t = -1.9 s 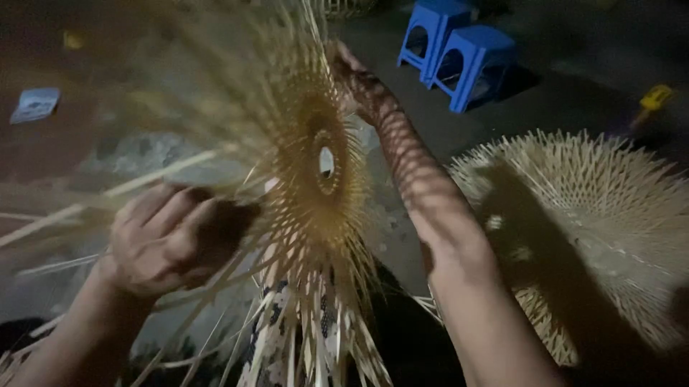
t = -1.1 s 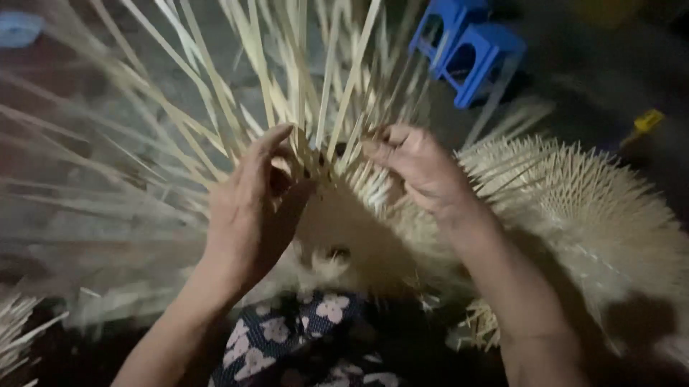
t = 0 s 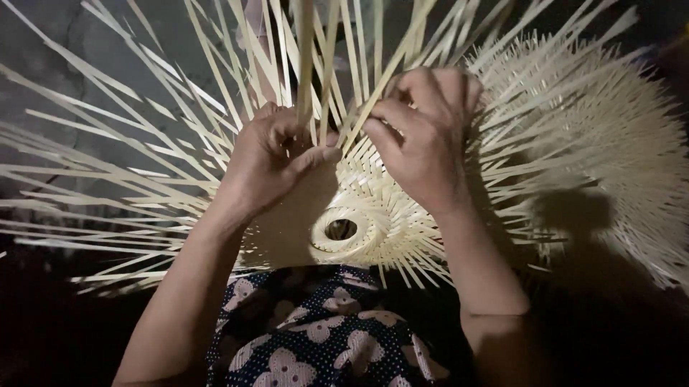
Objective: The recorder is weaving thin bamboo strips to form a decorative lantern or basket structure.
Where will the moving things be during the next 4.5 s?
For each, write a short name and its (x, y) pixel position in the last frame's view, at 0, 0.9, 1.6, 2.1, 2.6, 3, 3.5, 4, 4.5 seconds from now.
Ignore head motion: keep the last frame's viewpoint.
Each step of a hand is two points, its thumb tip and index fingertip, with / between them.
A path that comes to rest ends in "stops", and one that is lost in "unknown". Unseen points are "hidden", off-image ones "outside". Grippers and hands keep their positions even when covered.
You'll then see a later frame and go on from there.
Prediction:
partly woven bamboo basket with long loose strips: (337, 206) (335, 209) (347, 211) (348, 209) (349, 216) (352, 211) (352, 212) (357, 215) (349, 209)
left hand: (328, 156)/(296, 160) (345, 165)/(346, 156) (362, 168)/(361, 165) (352, 155)/(350, 154) (362, 135)/(349, 121) (361, 150)/(352, 136) (370, 172)/(368, 163) (381, 177)/(379, 170) (353, 152)/(352, 152)
right hand: (365, 115)/(377, 108) (363, 138)/(367, 127) (365, 123)/(371, 114) (373, 139)/(369, 124) (397, 128)/(396, 126) (392, 120)/(399, 112) (375, 114)/(390, 104) (364, 131)/(377, 117) (375, 123)/(375, 114)

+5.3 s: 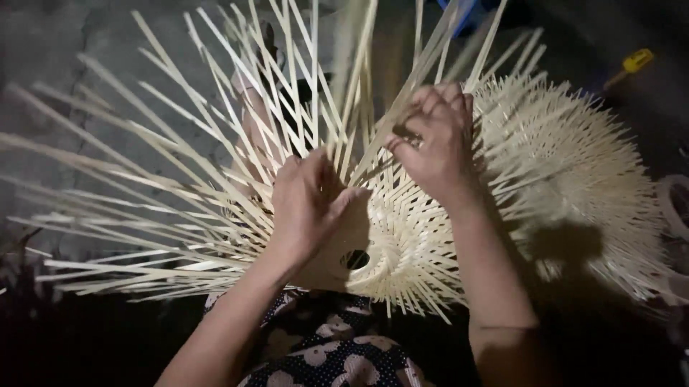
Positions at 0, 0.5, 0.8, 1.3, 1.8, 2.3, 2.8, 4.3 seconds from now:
partly woven bamboo basket with long loose strips: (349, 233) (349, 233) (351, 235) (355, 236) (355, 237) (354, 233) (353, 233) (329, 210)
left hand: (359, 190)/(337, 172) (366, 197)/(363, 182) (371, 200)/(366, 187) (386, 203)/(375, 188) (367, 190)/(359, 188) (372, 187)/(372, 184) (362, 179)/(351, 181) (333, 142)/(322, 149)
right hand: (381, 143)/(393, 136) (390, 115)/(406, 74) (391, 119)/(390, 101) (366, 145)/(375, 141) (380, 141)/(377, 118) (379, 138)/(383, 126) (407, 165)/(403, 158) (398, 99)/(397, 77)

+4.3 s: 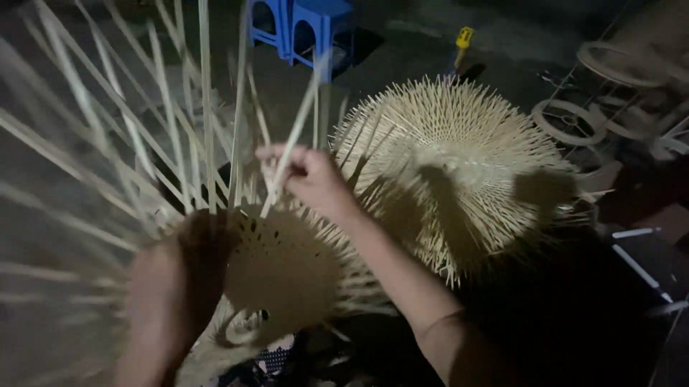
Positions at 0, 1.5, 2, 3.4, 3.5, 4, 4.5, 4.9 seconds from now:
partly woven bamboo basket with long loose strips: (245, 290) (259, 301) (250, 303) (253, 300) (252, 299) (256, 293) (257, 298) (261, 299)
left hand: (223, 230)/(218, 239) (261, 258)/(262, 246) (241, 250)/(241, 257) (257, 247)/(253, 251) (254, 245)/(248, 253) (243, 235)/(212, 218) (268, 248)/(247, 254) (270, 248)/(263, 243)
right hand: (266, 171)/(255, 155) (252, 223)/(249, 210) (275, 206)/(260, 199) (293, 218)/(287, 215) (303, 225)/(291, 224) (288, 189)/(287, 172) (285, 187)/(287, 179) (266, 207)/(264, 190)

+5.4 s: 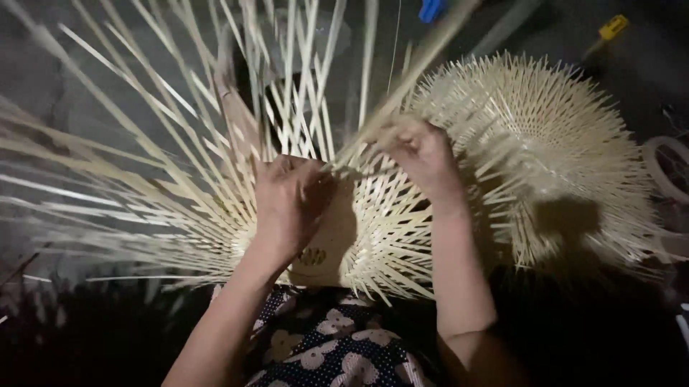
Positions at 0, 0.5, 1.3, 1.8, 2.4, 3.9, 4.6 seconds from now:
left hand: (331, 183)/(326, 180) (335, 184)/(336, 178) (330, 177)/(327, 176) (323, 161)/(306, 155) (313, 183)/(294, 181) (336, 185)/(326, 179) (335, 189)/(339, 192)
right hand: (377, 145)/(377, 143) (369, 137)/(374, 129) (364, 128)/(361, 107) (379, 126)/(369, 111) (374, 124)/(366, 110) (381, 168)/(383, 162) (376, 130)/(380, 121)

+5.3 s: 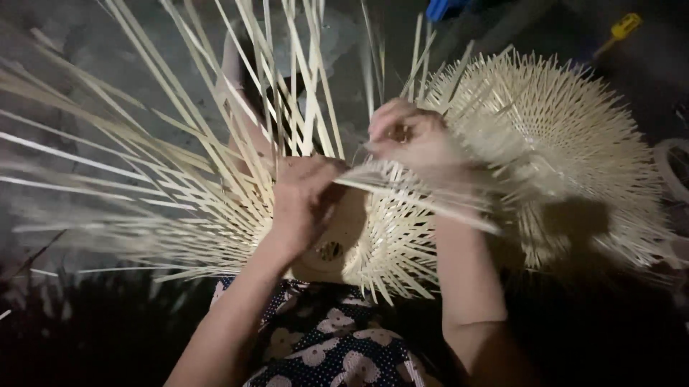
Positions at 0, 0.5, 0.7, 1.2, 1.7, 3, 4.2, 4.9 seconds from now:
partly woven bamboo basket with long loose strips: (329, 227) (332, 231) (339, 235) (339, 242) (343, 238) (338, 231) stops
left hand: (340, 175)/(345, 177) (330, 185)/(326, 197) (326, 197)/(328, 189) (327, 198)/(327, 197) (338, 206)/(345, 199) (349, 185)/(353, 178) (352, 187)/(344, 168) (345, 182)/(331, 178)
right hand: (375, 147)/(379, 148) (379, 120)/(370, 97) (401, 120)/(398, 110) (364, 131)/(379, 143) (393, 137)/(390, 145) (375, 128)/(385, 91) (394, 140)/(383, 114) (394, 161)/(395, 151)

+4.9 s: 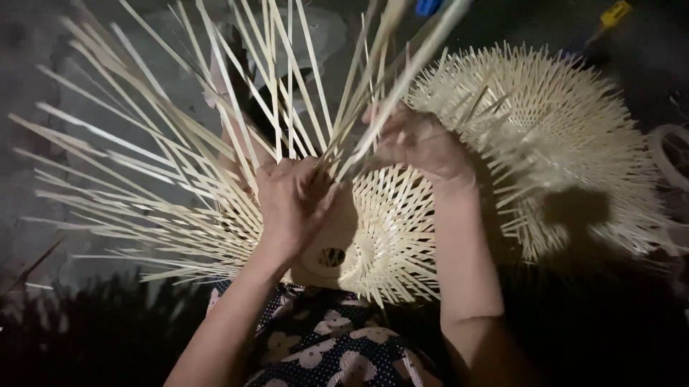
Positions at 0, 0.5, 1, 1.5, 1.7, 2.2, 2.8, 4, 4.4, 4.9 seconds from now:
left hand: (338, 185)/(324, 181) (332, 198)/(329, 182) (327, 219)/(329, 187) (330, 193)/(325, 183) (335, 185)/(319, 179) (338, 189)/(334, 185) (334, 179)/(325, 184) (335, 182)/(341, 178) (349, 188)/(354, 185) (351, 181)/(351, 179)
right hand: (385, 164)/(386, 154) (410, 96)/(415, 74) (370, 131)/(380, 134) (364, 159)/(365, 153) (388, 162)/(388, 151) (364, 128)/(367, 117) (372, 160)/(377, 153) (361, 119)/(367, 103) (369, 124)/(371, 114) (347, 136)/(355, 133)

